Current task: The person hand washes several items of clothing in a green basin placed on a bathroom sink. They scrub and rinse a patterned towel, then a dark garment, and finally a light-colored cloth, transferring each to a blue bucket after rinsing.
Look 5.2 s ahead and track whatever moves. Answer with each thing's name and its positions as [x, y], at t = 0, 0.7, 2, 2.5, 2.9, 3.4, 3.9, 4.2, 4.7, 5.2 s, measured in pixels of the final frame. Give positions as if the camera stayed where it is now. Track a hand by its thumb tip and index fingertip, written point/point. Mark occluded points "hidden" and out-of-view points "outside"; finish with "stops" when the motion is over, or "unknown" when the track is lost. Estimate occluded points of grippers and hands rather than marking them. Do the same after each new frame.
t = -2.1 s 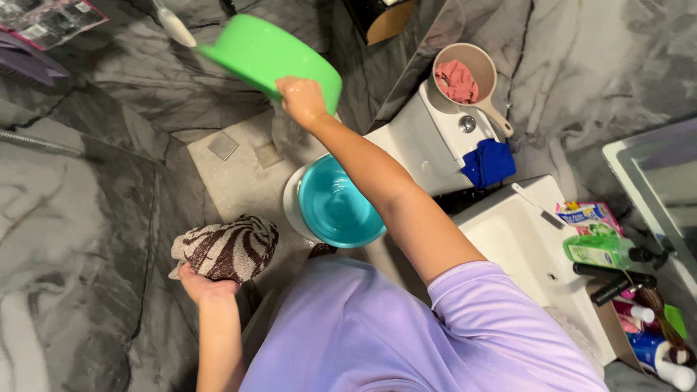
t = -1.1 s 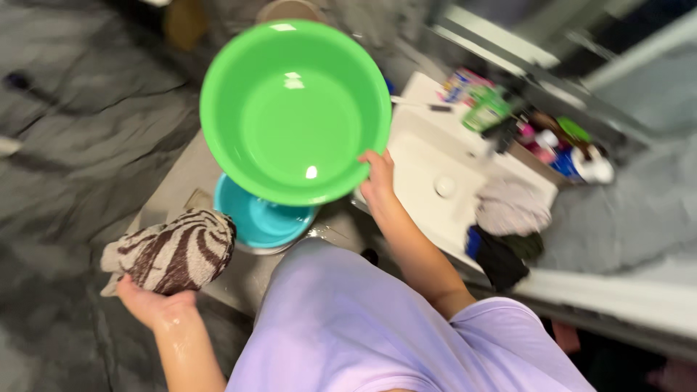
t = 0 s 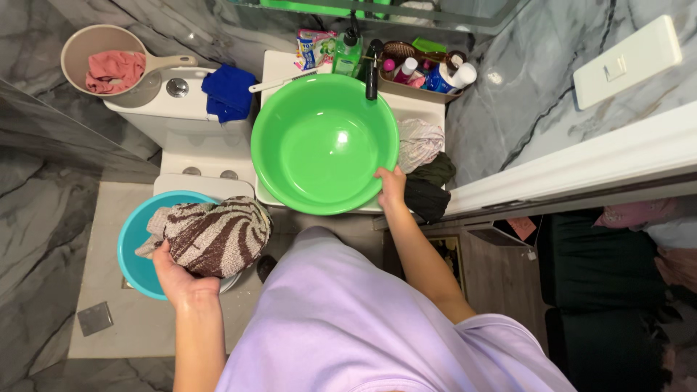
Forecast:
brown and white patterned towel: [212, 236] [201, 239] [202, 236] [194, 238] [192, 232] [212, 230] [205, 232] [204, 229] [204, 223] [211, 228]
black garment with blue trim: [426, 200] [426, 200] [426, 200] [426, 200] [426, 200] [426, 200] [426, 200] [426, 200] [414, 191] [410, 188]
left hand: [165, 239]/[180, 220] [153, 246]/[166, 225] [152, 244]/[165, 223] [139, 248]/[150, 225] [132, 243]/[147, 217] [149, 237]/[165, 214] [146, 239]/[160, 217] [148, 234]/[163, 211] [143, 224]/[160, 203] [153, 229]/[171, 209]
right hand: [376, 171]/[379, 160] [381, 141]/[385, 132] [367, 59]/[383, 62] [391, 53]/[407, 60] [429, 144]/[443, 132] [374, 179]/[374, 171] [360, 177]/[367, 163] [361, 170]/[375, 163] [437, 165]/[442, 161] [405, 205]/[439, 191]

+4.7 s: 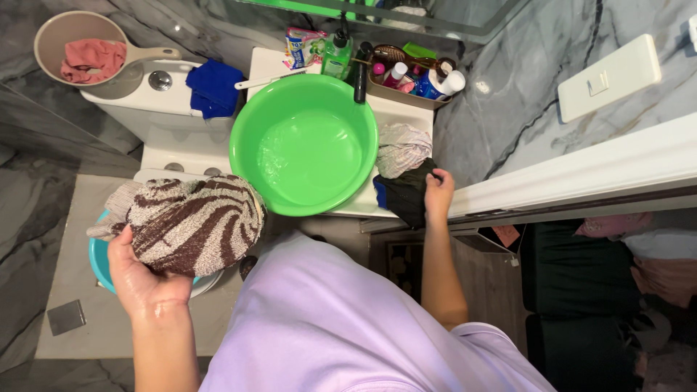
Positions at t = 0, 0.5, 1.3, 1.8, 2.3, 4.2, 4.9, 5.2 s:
brown and white patterned towel: [190, 225] [196, 231] [181, 241] [173, 251] [172, 231] [432, 170] [361, 199] [361, 199]
black garment with blue trim: [404, 197] [401, 194] [405, 168] [284, 141] [285, 155] stops
bundle of pastel striped and olive clothes: [404, 150] [404, 150] [404, 150] [404, 150] [396, 164] hidden [609, 112] [610, 148]
left hand: [125, 225]/[144, 204] [135, 231]/[155, 210] [120, 247]/[136, 224] [109, 257]/[128, 232] [110, 234]/[130, 212] [412, 156]/[424, 158] [427, 151]/[396, 122] [440, 120]/[418, 98]
right hand: [427, 172]/[432, 169] [394, 212]/[429, 198] [411, 170]/[435, 135] [297, 155]/[315, 134] [368, 168]/[393, 148] unknown

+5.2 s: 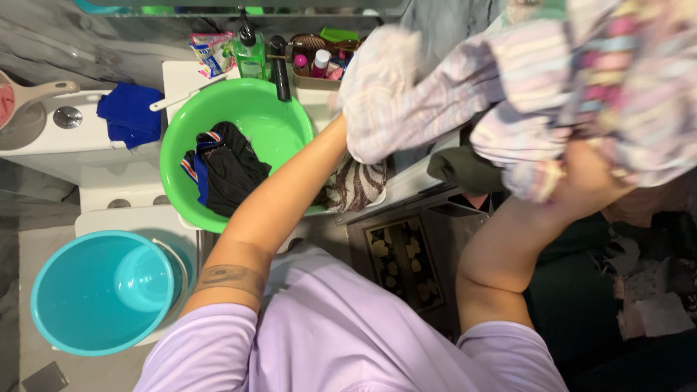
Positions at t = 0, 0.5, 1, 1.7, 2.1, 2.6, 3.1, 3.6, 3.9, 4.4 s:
bundle of pastel striped and olive clothes: [528, 103] [399, 124] [354, 160] [355, 162] [343, 161] stops
left hand: [375, 103]/[349, 85] [338, 200]/[345, 170] [337, 223]/[336, 192] [258, 210]/[246, 183] [258, 229]/[214, 193] [251, 234]/[222, 198] [235, 248]/[222, 203] [235, 247]/[224, 204] [230, 241]/[228, 203] [209, 200]/[205, 181]
right hand: [561, 115]/[639, 95] [414, 139]/[431, 114] [350, 166]/[345, 148] [349, 189]/[354, 149] [312, 164]/[323, 139] [255, 195]/[245, 155] [234, 226]/[219, 194] [239, 223]/[225, 195] [241, 221]/[226, 194] [238, 210]/[235, 203]

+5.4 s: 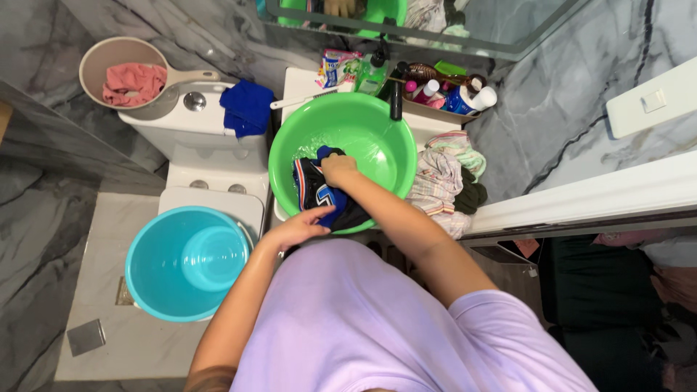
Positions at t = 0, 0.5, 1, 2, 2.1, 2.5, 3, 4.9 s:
black garment with blue trim: [329, 191] [338, 192] [349, 194] [299, 186] [300, 187] [304, 189] [300, 195] [347, 127]
left hand: [327, 233]/[336, 210] [308, 207]/[313, 196] [311, 178]/[311, 153] [278, 183]/[274, 180] [279, 187]/[276, 185] [296, 202]/[301, 198] [288, 202]/[285, 180] [322, 171]/[303, 76]
right hand: [331, 176]/[330, 169] [365, 168]/[352, 162] [399, 193]/[386, 188] [329, 205]/[327, 175] [327, 211]/[327, 176] [322, 233]/[300, 219] [332, 178]/[330, 173] [414, 76]/[408, 35]

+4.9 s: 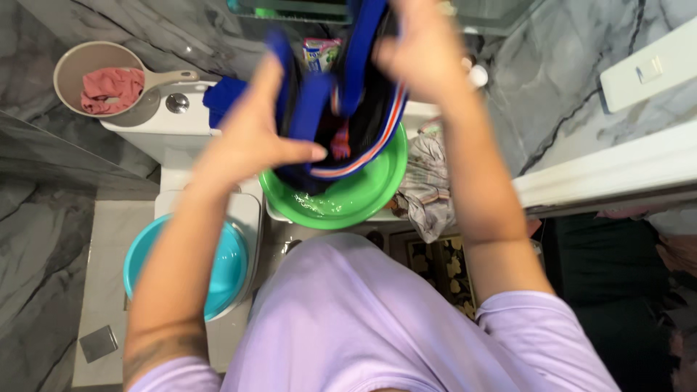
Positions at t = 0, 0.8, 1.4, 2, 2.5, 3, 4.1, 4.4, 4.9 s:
black garment with blue trim: [335, 109] [315, 157] [322, 160] [342, 178] [345, 79] [321, 178] [321, 175] [321, 173] [322, 158]
left hand: [312, 156]/[281, 59] [308, 165]/[305, 159] [309, 181]/[310, 164] [309, 170]/[304, 150] [287, 67]/[291, 34] [312, 218]/[313, 208] [315, 225]/[319, 212] [309, 207]/[318, 195] unknown
right hand: [398, 48]/[386, 4] [315, 155]/[318, 145] [327, 169]/[321, 149] [380, 144]/[368, 143] [424, 11]/[424, 17] [341, 220]/[322, 214] [346, 225]/[334, 225] [369, 182]/[360, 188] unknown

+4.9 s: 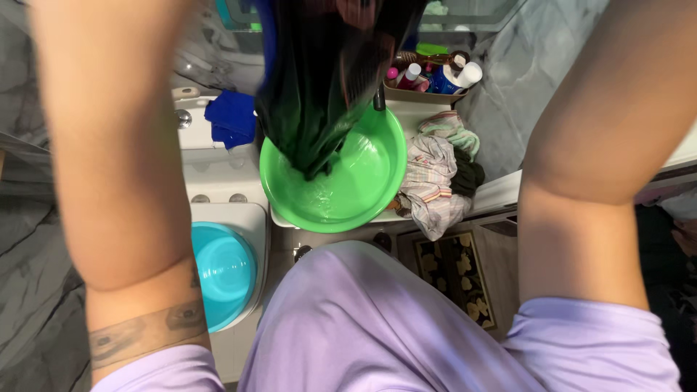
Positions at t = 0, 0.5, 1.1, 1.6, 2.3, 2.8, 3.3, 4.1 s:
black garment with blue trim: [318, 157] [316, 132] [319, 157] [323, 173] [329, 189] [324, 165] [317, 124] [323, 160]

